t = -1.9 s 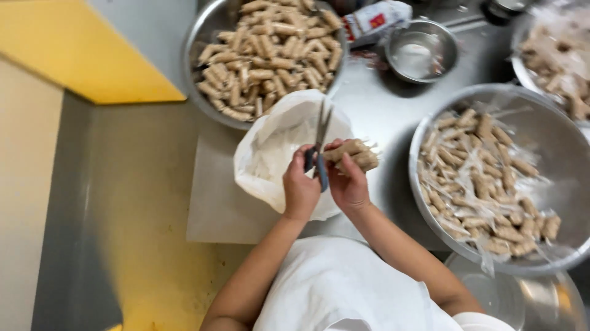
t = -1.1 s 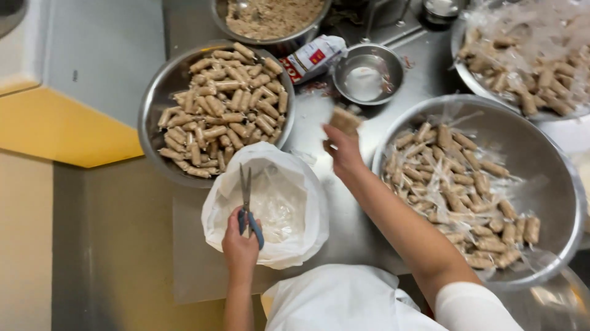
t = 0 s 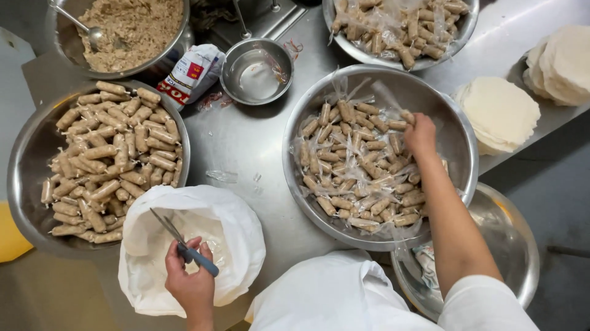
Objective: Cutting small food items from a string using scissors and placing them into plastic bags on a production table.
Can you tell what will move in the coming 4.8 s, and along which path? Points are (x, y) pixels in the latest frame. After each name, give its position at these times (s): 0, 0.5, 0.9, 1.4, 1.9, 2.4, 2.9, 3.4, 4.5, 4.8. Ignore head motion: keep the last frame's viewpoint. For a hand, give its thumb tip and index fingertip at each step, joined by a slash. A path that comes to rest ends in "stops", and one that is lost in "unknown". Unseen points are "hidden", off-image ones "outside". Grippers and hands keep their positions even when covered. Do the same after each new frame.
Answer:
blue-handled scissors: (183, 244) (200, 239) (214, 235) (234, 236) (238, 251) (252, 275) (207, 311) (203, 314) (201, 308) (194, 318)
bunch of wrapped sausages: (409, 120) (394, 112) (373, 118) (380, 129) (428, 115) (279, 198) (209, 246) (207, 244) (208, 250) (212, 246)
left hand: (202, 245)/(178, 240) (216, 244)/(197, 234) (226, 243)/(207, 228) (239, 243)/(227, 227) (240, 262)/(230, 244) (258, 306)/(248, 293) outside outside outside/(214, 325) (205, 329)/(213, 329)
right hand: (412, 125)/(412, 117) (382, 120)/(391, 115) (365, 133)/(371, 119) (376, 145)/(378, 124) (413, 131)/(421, 118) (277, 219)/(268, 193) (221, 258)/(207, 246) (221, 249)/(211, 240) (221, 248)/(209, 242) (224, 249)/(213, 239)

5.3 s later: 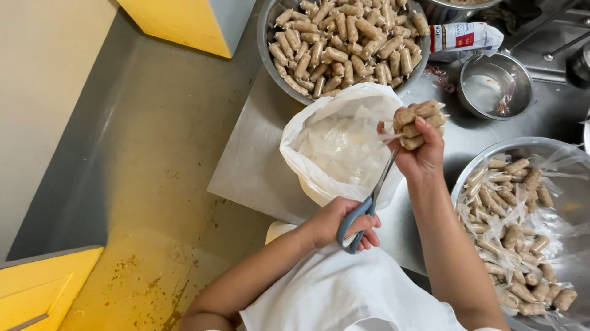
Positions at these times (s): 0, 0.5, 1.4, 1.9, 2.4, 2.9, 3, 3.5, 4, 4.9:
blue-handled scissors: (372, 198) (363, 196) (360, 193) (364, 192) (360, 191) (365, 192) (366, 190) (363, 182) (348, 187) (332, 194)
bunch of wrapped sausages: (418, 124) (412, 127) (417, 131) (404, 135) (406, 136) (411, 137) (410, 138) (404, 144) (404, 148) (371, 164)
left hand: (377, 222)/(377, 225) (370, 222)/(369, 218) (367, 218)/(364, 219) (369, 213)/(367, 218) (366, 212)/(365, 217) (371, 213)/(370, 219) (373, 209)/(374, 216) (371, 199)/(373, 204) (354, 207)/(352, 210) (335, 219)/(331, 214)
right hand: (417, 117)/(414, 110) (419, 120)/(413, 114) (422, 131)/(419, 108) (408, 134)/(402, 113) (413, 130)/(404, 114) (419, 130)/(410, 113) (418, 132)/(408, 116) (412, 137)/(406, 123) (400, 133)/(395, 138) (373, 169)/(371, 163)

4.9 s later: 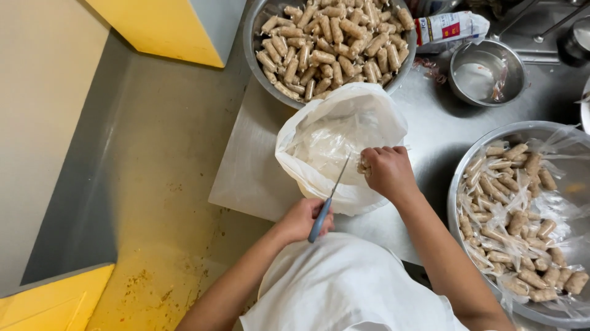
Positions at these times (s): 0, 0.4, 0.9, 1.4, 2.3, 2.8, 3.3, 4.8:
blue-handled scissors: (330, 198) (351, 158) (320, 146) (310, 135) (347, 132) (393, 156) (398, 179) (400, 196)
bunch of wrapped sausages: (367, 164) (357, 176) (402, 46) outside hidden hidden hidden hidden
bunch of wrapped sausages: hidden hidden hidden hidden (524, 167) (525, 217) (525, 216) (527, 227)
left hand: (335, 223)/(331, 217) (338, 174)/(344, 153) (319, 164)/(315, 145) (316, 147)/(309, 134) (352, 150)/(347, 127) (394, 172)/(394, 150) (392, 190)/(398, 168) (376, 204)/(399, 184)
right hand: (369, 169)/(367, 163) (357, 181)/(357, 178) (378, 53)/(400, 36) (308, 17)/outside (514, 167)/(523, 166) (519, 227)/(527, 218) (533, 226)/(529, 216) (511, 232)/(531, 219)

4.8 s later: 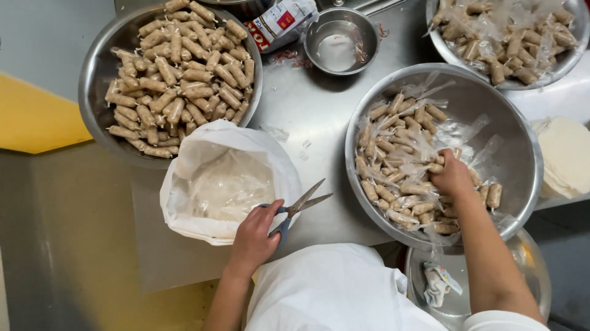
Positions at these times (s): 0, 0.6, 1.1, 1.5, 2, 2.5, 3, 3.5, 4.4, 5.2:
blue-handled scissors: (291, 211) (276, 232) (240, 234) (245, 231) (235, 238) (243, 240) (225, 257) (243, 241) stops
bunch of wrapped sausages: (437, 165) (306, 144) (266, 164) (262, 175) (265, 179) (264, 176) (256, 152) (252, 158) (257, 168) (255, 176)
left hand: (275, 228)/(282, 201) (283, 260)/(275, 241) (250, 262)/(249, 255) (253, 258)/(250, 253) (244, 267)/(244, 262) (248, 269)/(247, 263) (236, 283)/(244, 276) (253, 258)/(261, 260) (250, 251)/(258, 255) (251, 260)/(260, 260)
right hand: (426, 176)/(438, 155) (301, 164)/(307, 141) (270, 175)/(270, 160) (266, 188)/(264, 172) (274, 176)/(265, 173) (268, 190)/(260, 173) (244, 151)/(250, 145) (238, 151)/(242, 145) (238, 161)/(256, 155) (237, 170)/(255, 164)

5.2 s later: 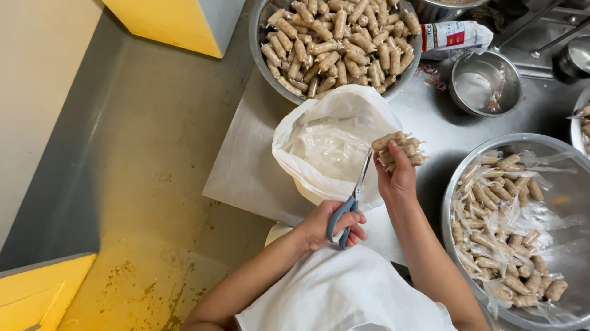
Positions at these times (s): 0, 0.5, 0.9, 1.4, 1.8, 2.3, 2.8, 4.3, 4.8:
blue-handled scissors: (354, 197) (342, 197) (341, 189) (387, 200) (406, 202) (410, 201) (428, 200) (407, 204) (358, 195)
bunch of wrapped sausages: (397, 151) (403, 135) hidden hidden hidden hidden hidden hidden hidden
bunch of wrapped sausages: hidden hidden hidden hidden (482, 188) (543, 189) (498, 190) (566, 181) (413, 158)
left hand: (361, 217)/(362, 221) (350, 213)/(350, 219) (348, 205)/(350, 211) (396, 215)/(394, 221) (415, 216)/(413, 221) (420, 216)/(416, 221) (435, 216)/(432, 220) (410, 224)/(406, 219) (362, 218)/(349, 210)
right hand: (390, 138)/(398, 142) (391, 122)/(405, 138) (506, 163)/(510, 161) (499, 191)/(509, 186) (475, 191)/(487, 184) (533, 192)/(540, 183) (485, 191)/(493, 198) (536, 182)/(556, 190) (404, 173)/(406, 144)

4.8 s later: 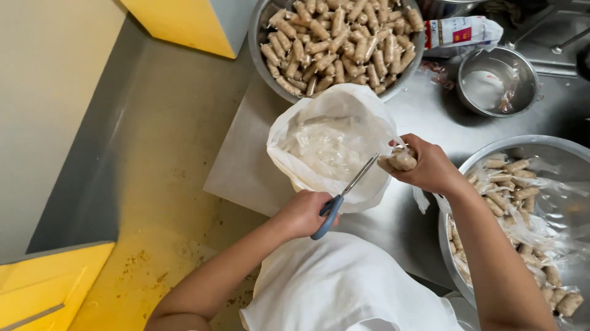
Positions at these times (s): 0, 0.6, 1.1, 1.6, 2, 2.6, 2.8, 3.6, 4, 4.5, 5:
blue-handled scissors: (342, 196) (326, 197) (327, 196) (317, 203) (323, 199) (318, 201) (318, 200) (314, 195) (349, 208) (352, 209) (347, 195)
bunch of wrapped sausages: (398, 160) (369, 164) (360, 167) (363, 161) (359, 164) (356, 170) (353, 173) (359, 176) (397, 129) (401, 136) (399, 135)
left hand: (344, 220)/(334, 211) (322, 219)/(319, 221) (322, 221)/(319, 224) (312, 230)/(308, 228) (316, 227)/(314, 225) (312, 229)/(306, 227) (311, 228)/(306, 226) (314, 215)/(313, 219) (351, 232)/(355, 237) (355, 233)/(356, 237) (351, 218)/(352, 223)
right hand: (388, 176)/(392, 146) (370, 183)/(369, 153) (371, 181)/(366, 154) (376, 173)/(376, 151) (370, 162)/(362, 130) (368, 167)/(357, 132) (363, 168)/(351, 136) (368, 177)/(357, 149) (390, 125)/(389, 113) (397, 130)/(401, 116) (400, 127)/(400, 117)

